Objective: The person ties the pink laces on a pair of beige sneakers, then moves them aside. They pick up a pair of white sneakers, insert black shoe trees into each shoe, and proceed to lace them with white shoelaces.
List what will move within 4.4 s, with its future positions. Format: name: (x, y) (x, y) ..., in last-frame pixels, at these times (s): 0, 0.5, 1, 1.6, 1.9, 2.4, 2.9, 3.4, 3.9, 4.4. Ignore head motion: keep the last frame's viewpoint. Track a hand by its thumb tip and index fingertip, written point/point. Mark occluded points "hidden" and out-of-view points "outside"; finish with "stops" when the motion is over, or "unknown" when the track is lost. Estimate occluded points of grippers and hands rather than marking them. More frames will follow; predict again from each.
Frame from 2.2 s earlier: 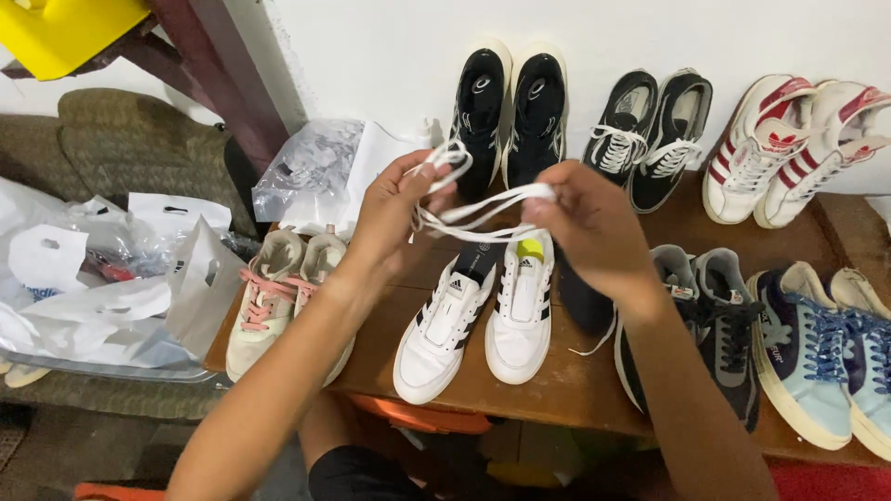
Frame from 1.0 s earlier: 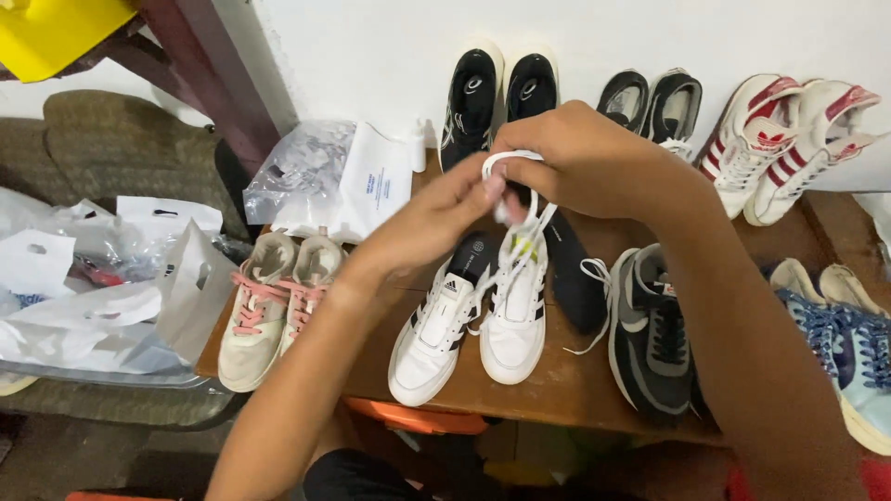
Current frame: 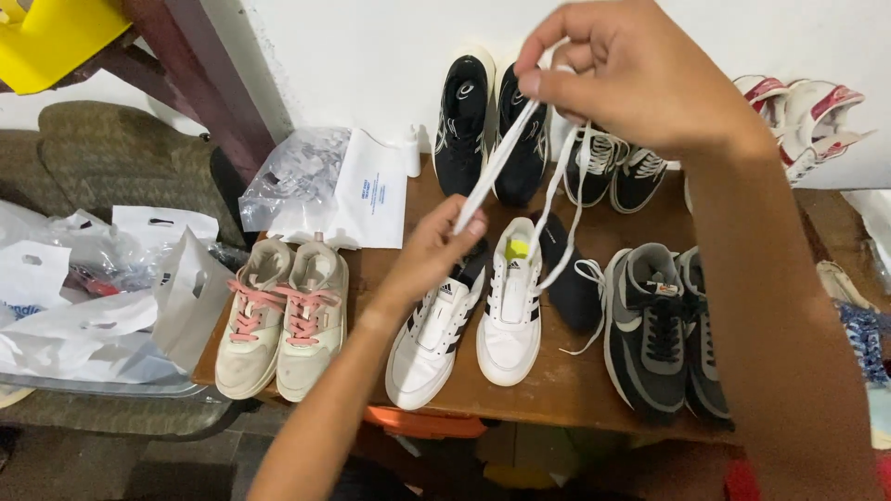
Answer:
white shoelace: (522, 174) (554, 176) (557, 189) (549, 210) (533, 240) (503, 316) (489, 327) (504, 350) (513, 354) (523, 364)
left hand: (483, 224)/(486, 228) (561, 243)/(573, 235) (548, 275)/(546, 310) (534, 301)/(516, 331) (496, 317)/(515, 336) (506, 341)/(510, 343) (495, 326)/(489, 330) (514, 352)/(513, 359) (517, 368)/(513, 377) (496, 363)/(508, 396)
right hand: (522, 84)/(522, 86) (516, 42)/(529, 44) (536, 68)/(554, 71) (530, 99)/(532, 101) (555, 151)/(546, 156) (508, 260)/(492, 257) (497, 381)/(490, 365) (539, 340)/(504, 306) (527, 338)/(492, 313) (544, 357)/(507, 315)

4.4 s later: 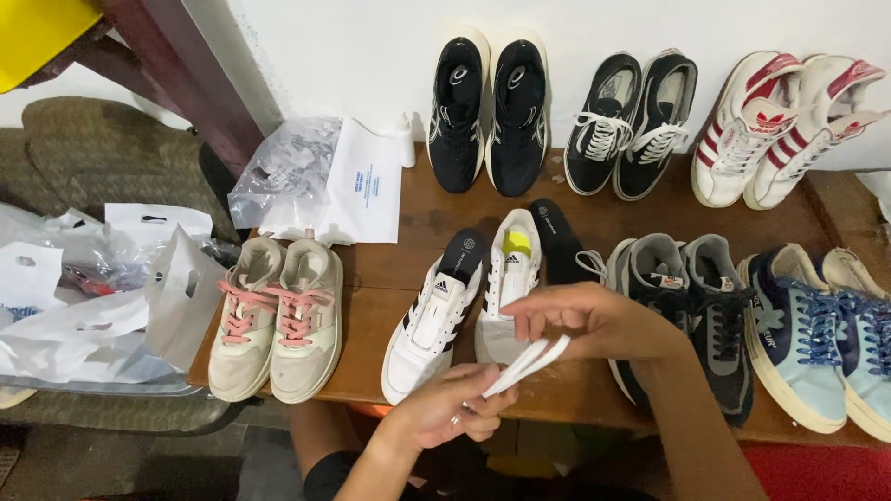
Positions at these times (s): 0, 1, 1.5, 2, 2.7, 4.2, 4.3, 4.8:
white shoelace: (521, 367) (458, 259) (445, 263) (423, 263) (423, 275) (495, 176) stops
white sneaker with black stripes: (430, 324) (430, 324) (430, 324) (430, 324) (430, 324) (472, 229) stops
white sneaker with black stripes: (508, 285) (508, 285) (508, 285) (508, 285) (508, 285) (505, 310) (502, 311) (492, 322)
left hand: (493, 367)/(506, 400) (465, 257)/(462, 257) (443, 247)/(453, 241) (457, 259)/(455, 225) (423, 259)/(428, 252) (453, 281)/(434, 229) (453, 279)/(435, 228) (447, 283)/(438, 229)
right hand: (543, 360)/(504, 317) (484, 216)/(476, 215) (471, 231)/(465, 227) (442, 250)/(435, 242) (455, 264)/(446, 264) (480, 345)/(537, 288) (477, 347)/(533, 290) (466, 357)/(514, 298)

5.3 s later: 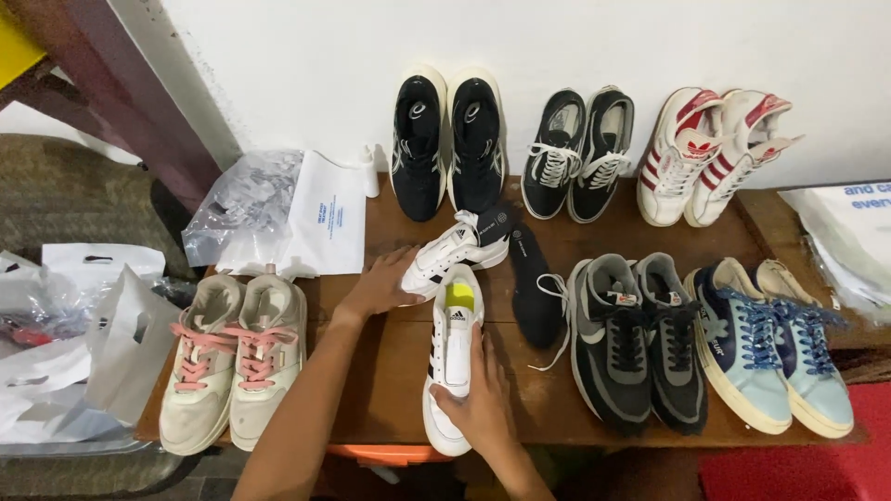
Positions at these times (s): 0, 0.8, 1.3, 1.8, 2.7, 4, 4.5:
white sneaker with black stripes: (454, 356) (455, 346) (455, 346) (455, 346) (455, 346) (462, 350) (436, 363)
black insole: (535, 287) (533, 281) (529, 295) (509, 297) (487, 387) (571, 320) (532, 319)
left hand: (423, 300)/(420, 243) (416, 291)/(392, 249) (419, 285)/(386, 254) (510, 333)/(496, 305) (443, 383)/(471, 365) (487, 378)/(445, 302) (455, 334)/(478, 315)
right hand: (434, 387)/(480, 325) (507, 350)/(527, 317) (519, 357)/(521, 342) (505, 388)/(506, 368) (561, 323)/(549, 333) (555, 345)/(576, 290) (549, 360)/(538, 327)

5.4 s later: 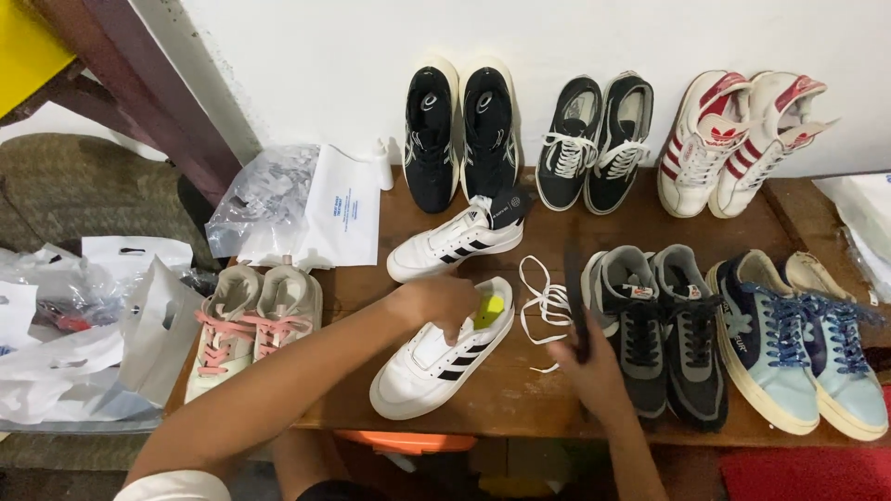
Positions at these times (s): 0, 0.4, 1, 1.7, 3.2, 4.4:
black insole: (575, 299) (496, 265) (510, 285) (511, 283) (544, 301) (480, 324)
left hand: (450, 345)/(469, 319) (451, 336)/(462, 325) (441, 335)/(453, 344) (446, 344)/(465, 328) (432, 366)/(427, 365) (436, 366)/(428, 362)
right hand: (551, 341)/(571, 312) (499, 303)/(514, 264) (515, 325)/(527, 288) (511, 324)/(524, 287) (508, 331)/(523, 327) (463, 333)/(438, 335)

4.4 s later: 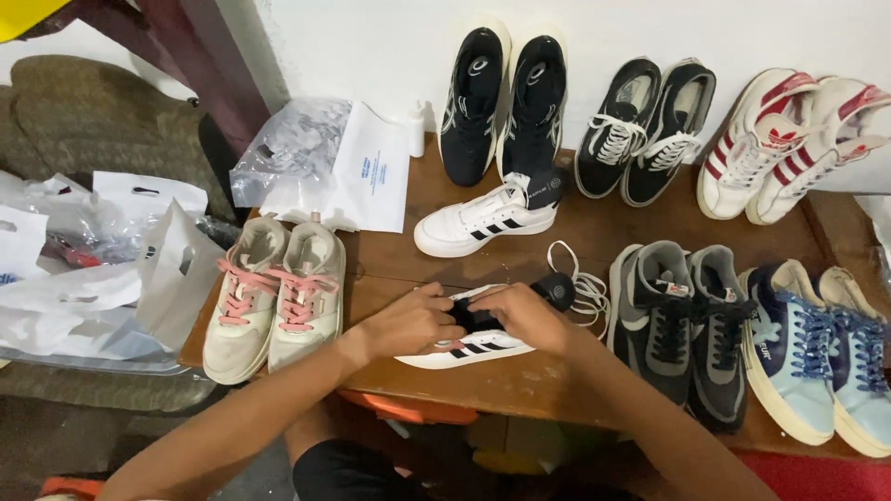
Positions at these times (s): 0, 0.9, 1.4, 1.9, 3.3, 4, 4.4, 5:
white sneaker with black stripes: (466, 342) (477, 338) (471, 338) (473, 337) (485, 366) (479, 363) (483, 360) (487, 362)
black insole: (512, 303) (490, 316) (472, 314) (479, 314) (502, 279) stops
left hand: (463, 340)/(455, 336) (461, 340)/(458, 335) (461, 339)/(461, 334) (463, 340)/(461, 334) (547, 317)/(531, 311) (514, 272)/(509, 284) (482, 292)/(470, 314) (482, 357)/(490, 293)
right hand: (491, 311)/(465, 309) (537, 322)/(525, 318) (510, 332)/(497, 321) (512, 331)/(504, 328) (554, 283)/(542, 266) (483, 341)/(501, 302) (514, 325)/(521, 313) (521, 319)/(528, 317)

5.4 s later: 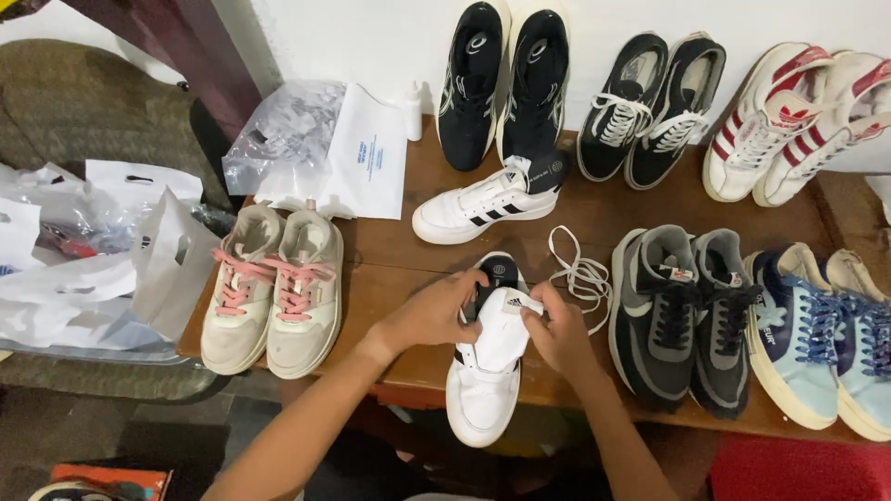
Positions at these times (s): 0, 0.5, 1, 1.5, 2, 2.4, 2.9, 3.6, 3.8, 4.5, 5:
white sneaker with black stripes: (487, 354) (487, 358) (489, 343) (491, 343) (491, 341) (489, 340) (488, 341) (484, 334) (484, 334) (489, 337) (492, 333)
black insole: (498, 273) (498, 273) (498, 273) (487, 297) (482, 299) (481, 306) (475, 308) (475, 281) (477, 283) (483, 300) (482, 290)
left hand: (483, 333)/(489, 288) (519, 334)/(504, 313) (510, 378)/(499, 369) (524, 386)/(498, 364) (519, 382)/(496, 366) (518, 382)/(497, 369) (518, 382)/(496, 366) (514, 384)/(493, 377) (516, 383)/(495, 380) (517, 383)/(494, 381) (523, 385)/(494, 374)
right hand: (526, 311)/(530, 309) (521, 303)/(511, 294) (508, 293)/(503, 288) (505, 260)/(497, 251) (507, 276)/(503, 271) (496, 288)/(507, 289) (495, 313)/(500, 314) (509, 311)/(497, 318) (505, 318)/(499, 318) (526, 309)/(505, 319) (496, 326)/(504, 332)

